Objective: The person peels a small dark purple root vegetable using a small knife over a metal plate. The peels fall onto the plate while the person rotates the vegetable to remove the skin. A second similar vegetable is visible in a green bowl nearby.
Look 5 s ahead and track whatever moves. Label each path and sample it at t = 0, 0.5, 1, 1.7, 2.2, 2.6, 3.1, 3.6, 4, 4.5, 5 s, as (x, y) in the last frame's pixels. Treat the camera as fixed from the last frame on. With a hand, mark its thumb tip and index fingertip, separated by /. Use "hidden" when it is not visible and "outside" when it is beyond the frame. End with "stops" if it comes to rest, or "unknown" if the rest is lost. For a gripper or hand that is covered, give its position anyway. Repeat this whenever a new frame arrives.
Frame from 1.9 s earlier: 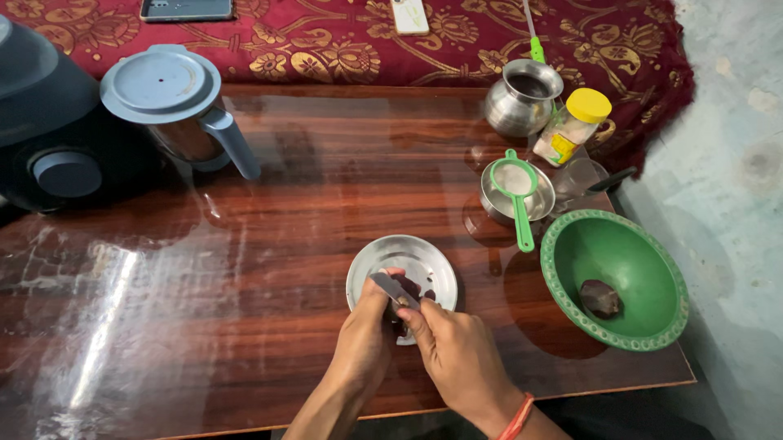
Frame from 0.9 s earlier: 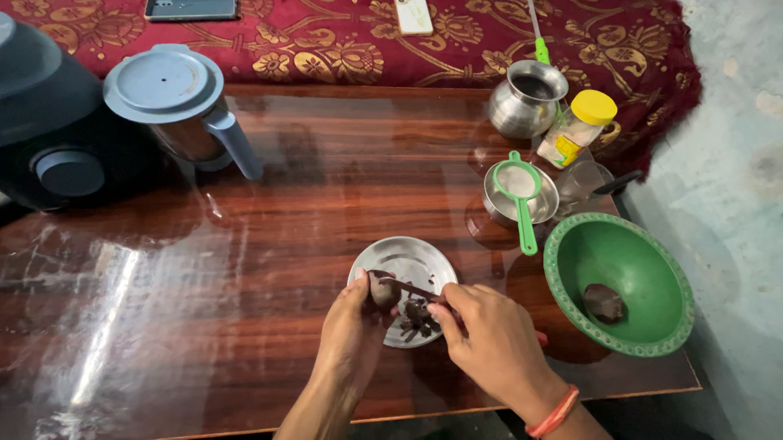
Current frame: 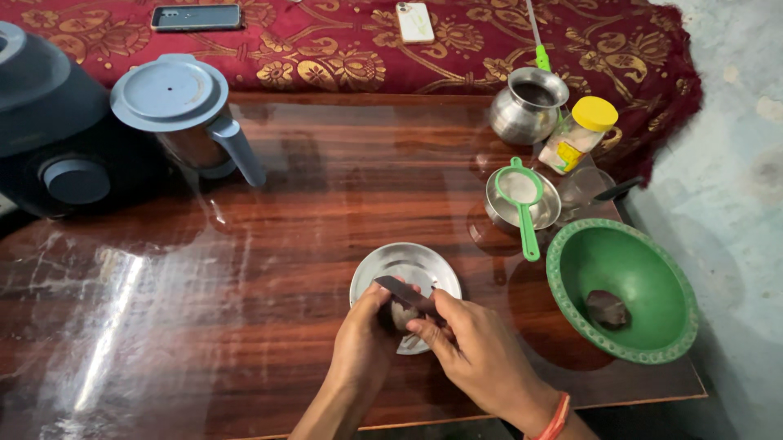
dark purple beetroot: (401, 313) (400, 310) (396, 310) (402, 308) (398, 309) (400, 309) (402, 306) (402, 307) (401, 308) (398, 305) (382, 292)
left hand: (378, 288)/(399, 281) (385, 287)/(406, 281) (379, 287)/(397, 278) (381, 285)/(401, 272) (382, 285)/(402, 272) (382, 287)/(400, 275) (384, 287)/(404, 271) (385, 290)/(404, 272) (385, 289)/(404, 272) (381, 288)/(394, 274) (354, 273)/(379, 261)
right hand: (409, 324)/(432, 318) (415, 321)/(424, 312) (409, 320)/(434, 330) (412, 317)/(435, 313) (413, 319)/(433, 321) (412, 319)/(434, 329) (415, 316)/(435, 314) (416, 318)/(436, 318) (416, 317)/(435, 323) (414, 313)/(437, 325) (428, 318)/(443, 320)

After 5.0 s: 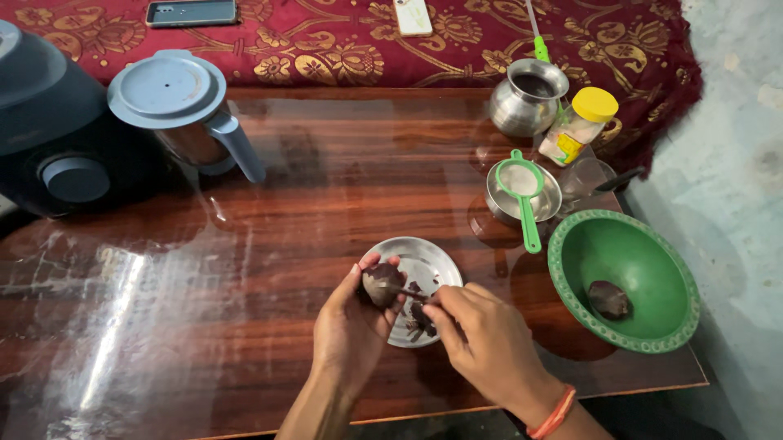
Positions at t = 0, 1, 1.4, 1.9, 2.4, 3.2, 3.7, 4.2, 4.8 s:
dark purple beetroot: (382, 285) (406, 304) (407, 304) (416, 304) (396, 288) (411, 296) stops
small red-handled knife: (418, 296) (421, 288) (418, 289) (427, 279) (425, 285) (430, 280) stops
left hand: (354, 266)/(379, 254) (384, 275)/(416, 272) (385, 276)/(415, 271) (396, 281)/(422, 278) (365, 272)/(395, 260) (386, 272)/(423, 265) (382, 278)/(413, 269) stops
right hand: (428, 311)/(443, 312) (417, 308)/(439, 312) (417, 306)/(434, 314) (427, 292)/(450, 311) (433, 305)/(445, 302) (426, 300)/(440, 299) stops

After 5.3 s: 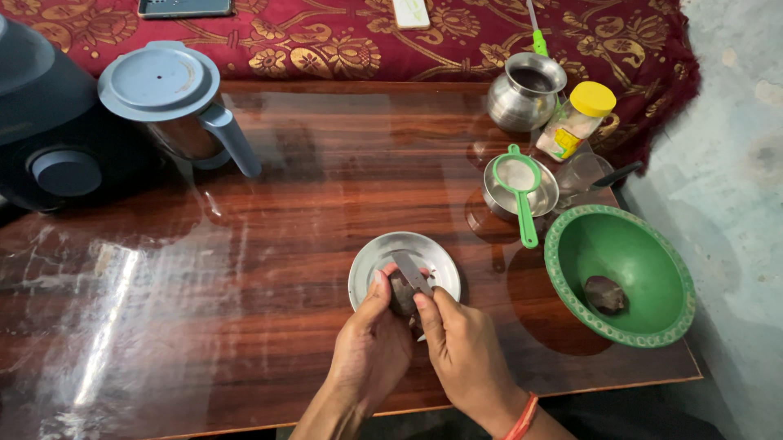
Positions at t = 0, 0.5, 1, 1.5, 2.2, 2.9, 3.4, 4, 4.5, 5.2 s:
dark purple beetroot: (403, 295) (413, 291) (387, 283) (401, 290) (404, 295) (401, 289) (401, 288) (400, 288) (385, 284) (397, 294)
left hand: (374, 275)/(410, 267) (383, 283)/(412, 270) (353, 265)/(392, 262) (374, 269)/(418, 278) (375, 270)/(415, 271) (367, 265)/(416, 265) (365, 267)/(415, 264) (364, 266)/(415, 263) (352, 268)/(387, 263) (375, 274)/(402, 271)
right hand: (417, 299)/(427, 316) (418, 308)/(438, 308) (437, 298)/(448, 299) (401, 318)/(436, 312) (405, 314)/(430, 307) (404, 309)/(421, 299) (405, 307)/(431, 312) (407, 304)/(424, 310) (434, 296)/(450, 296) (414, 305)/(436, 304)

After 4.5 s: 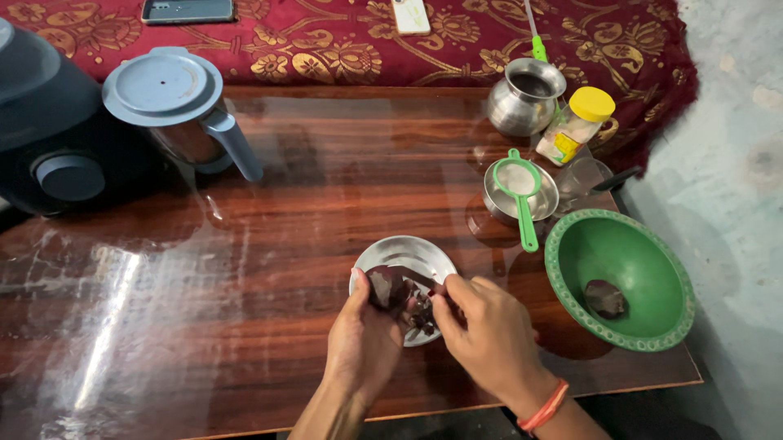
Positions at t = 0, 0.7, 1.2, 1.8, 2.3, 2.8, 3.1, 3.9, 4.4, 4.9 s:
dark purple beetroot: (387, 287) (398, 298) (399, 299) (401, 296) (400, 296) (399, 290) (403, 290) (384, 293) (402, 299) (402, 300)
small red-handled knife: (425, 281) (415, 287) (411, 289) (411, 288) (406, 292) (408, 291) (408, 292) (427, 271) (419, 283) (419, 282)
left hand: (354, 272)/(389, 266) (376, 277)/(403, 274) (373, 273)/(404, 271) (374, 273)/(405, 269) (374, 278)/(400, 270) (376, 277)/(401, 266) (371, 276)/(401, 267) (359, 272)/(381, 267) (380, 280)/(401, 269) (380, 286)/(396, 271)
right hand: (435, 299)/(451, 299) (415, 308)/(437, 307) (411, 308)/(432, 315) (410, 310)/(424, 308) (405, 311)/(424, 318) (404, 311)/(421, 304) (407, 308)/(426, 315) (439, 290)/(443, 291) (410, 305)/(435, 302) (410, 307)/(428, 297)

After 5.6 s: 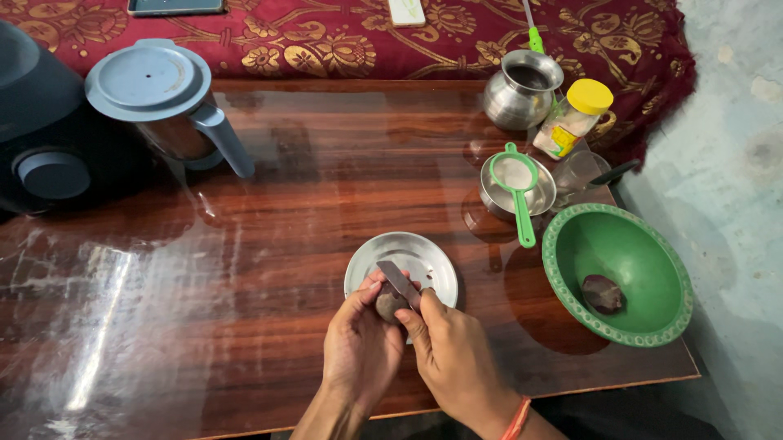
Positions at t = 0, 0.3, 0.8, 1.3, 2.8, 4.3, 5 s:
dark purple beetroot: (391, 303) (390, 303) (392, 303) (396, 300) (395, 293) (397, 292) (373, 290)
small red-handled knife: (405, 287) (405, 289) (404, 290) (408, 283) (410, 287) (405, 292) (424, 283)
left hand: (371, 286)/(392, 268) (370, 283)/(390, 270) (370, 281)/(396, 269) (374, 282)/(389, 267) (366, 270)/(398, 271) (369, 277)/(402, 272) (344, 279)/(372, 271)
right hand: (397, 311)/(417, 313) (398, 311)/(417, 319) (401, 308)/(420, 319) (402, 308)/(416, 314) (395, 313)/(419, 302) (398, 309)/(422, 315) (423, 307)/(456, 309)

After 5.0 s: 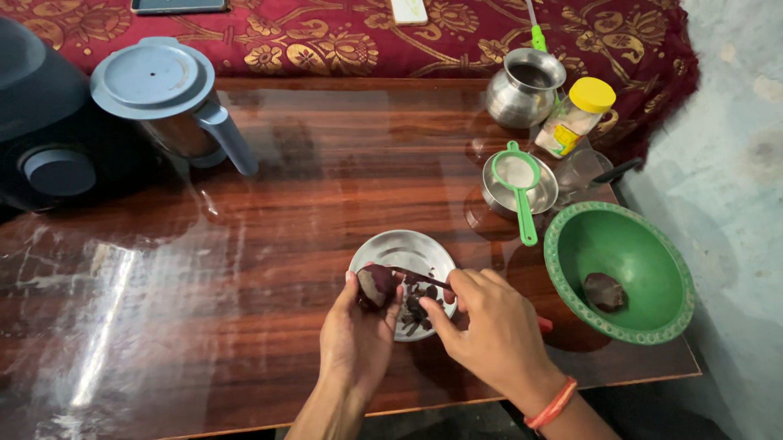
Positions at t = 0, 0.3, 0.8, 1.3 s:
dark purple beetroot: (376, 286) (374, 285) (382, 294) (391, 292)
left hand: (347, 274)/(374, 267) (346, 271)/(375, 265) (355, 270)/(390, 269) (365, 273)/(398, 270)
right hand: (425, 302)/(458, 303) (432, 296)/(462, 304) (440, 295)/(431, 285) (404, 309)/(432, 298)

